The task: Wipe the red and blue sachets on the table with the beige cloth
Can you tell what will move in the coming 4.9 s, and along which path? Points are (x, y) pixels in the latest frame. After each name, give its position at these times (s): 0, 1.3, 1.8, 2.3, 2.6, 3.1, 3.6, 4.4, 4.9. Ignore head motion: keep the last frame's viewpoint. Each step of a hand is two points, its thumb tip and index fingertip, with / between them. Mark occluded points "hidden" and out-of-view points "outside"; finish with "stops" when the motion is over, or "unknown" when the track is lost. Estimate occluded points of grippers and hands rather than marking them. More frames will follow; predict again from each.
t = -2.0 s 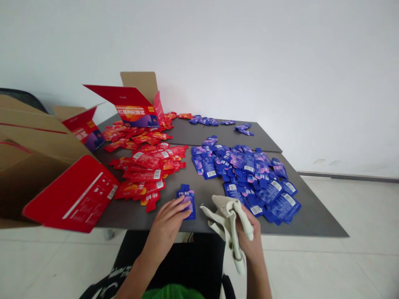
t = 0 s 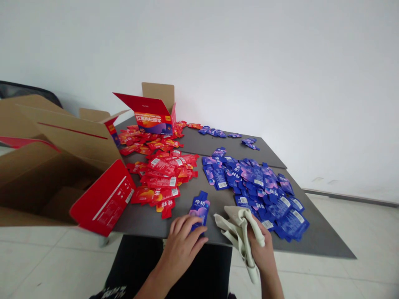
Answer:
left hand: (204, 235)/(207, 230) (195, 241)/(201, 238) (195, 241)/(201, 237) (195, 240)/(202, 235) (195, 241)/(202, 234) (194, 240)/(201, 236) (193, 242)/(199, 241) (195, 240)/(202, 233) (204, 211)/(201, 196)
right hand: (245, 224)/(243, 213) (200, 215)/(190, 206) (202, 211)/(194, 201) (205, 204)/(197, 193) (202, 205)/(194, 196) (199, 212)/(191, 203) (196, 225)/(187, 215) (205, 200)/(198, 191) (235, 217)/(234, 208)

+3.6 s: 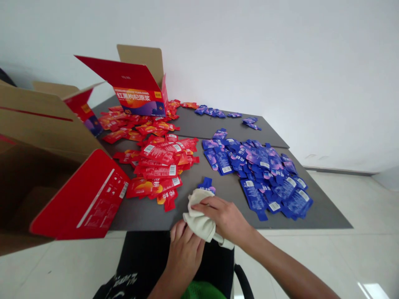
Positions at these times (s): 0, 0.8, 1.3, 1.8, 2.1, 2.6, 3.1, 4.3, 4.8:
blue sachet: (204, 194) (204, 194) (208, 201) (208, 201) (210, 197) (185, 153) (160, 151) (170, 141) (164, 131)
left hand: (201, 231)/(208, 229) (204, 230)/(211, 222) (211, 199)/(207, 183) (208, 196)/(205, 176) (215, 190)/(211, 190) (176, 154)/(187, 150) (157, 156)/(168, 155) (174, 150)/(168, 147) (170, 133)/(166, 135)
right hand: (204, 214)/(193, 205) (211, 187)/(201, 178) (246, 203)/(244, 194) (248, 208)/(245, 198) (248, 209)/(246, 199) (248, 210)/(245, 200) stops

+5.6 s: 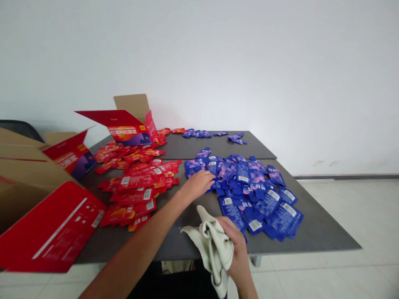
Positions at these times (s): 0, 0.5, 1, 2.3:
left hand: (213, 180)/(216, 180) (210, 186)/(212, 181) (200, 173)/(200, 177) (177, 166)/(185, 180)
right hand: (213, 234)/(207, 225) (215, 233)/(208, 223) (213, 232)/(207, 226) (214, 235)/(215, 225)

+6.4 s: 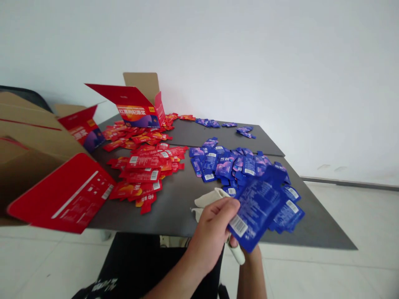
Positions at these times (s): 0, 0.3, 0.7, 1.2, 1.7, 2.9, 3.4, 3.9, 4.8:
blue sachet: (257, 208) (200, 232) (179, 209) (179, 212) (179, 212) (169, 210) stops
left hand: (239, 199)/(235, 219) (192, 219)/(191, 232) (176, 207)/(173, 196) (180, 228)/(180, 212) (183, 234)/(189, 225) (180, 234)/(188, 226) (178, 236)/(184, 233) (173, 237)/(179, 234) (174, 238)/(180, 235)

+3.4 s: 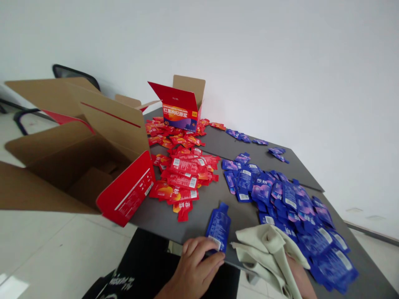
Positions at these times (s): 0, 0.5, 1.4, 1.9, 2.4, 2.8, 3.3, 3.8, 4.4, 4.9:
blue sachet: (218, 229) (218, 229) (218, 229) (218, 229) (218, 229) (218, 229) (218, 229) (218, 229) (225, 232) (239, 230)
left hand: (219, 259)/(224, 256) (214, 259)/(220, 257) (215, 260)/(220, 258) (214, 259)/(220, 257) (212, 259)/(220, 257) (209, 259)/(211, 268) (211, 259)/(215, 262) (217, 260)/(221, 258) (227, 222)/(226, 201) (218, 235)/(234, 246)

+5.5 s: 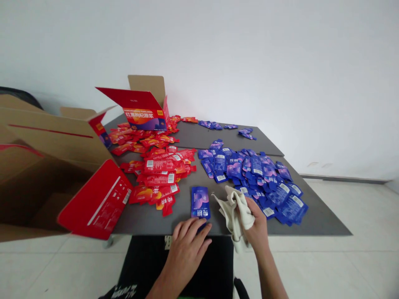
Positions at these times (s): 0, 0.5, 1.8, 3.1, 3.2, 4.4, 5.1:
blue sachet: (200, 204) (200, 204) (200, 204) (200, 198) (200, 198) (165, 145) (163, 156)
left hand: (208, 236)/(212, 226) (195, 237)/(204, 233) (196, 236)/(204, 230) (196, 206)/(198, 207) (195, 205)/(197, 208) (156, 151)/(160, 145) (154, 162)/(163, 157)
right hand: (238, 206)/(235, 196) (199, 214)/(188, 207) (206, 198)/(196, 190) (232, 197)/(232, 186) (232, 197)/(232, 186) (237, 194)/(234, 190) (236, 195)/(233, 189)

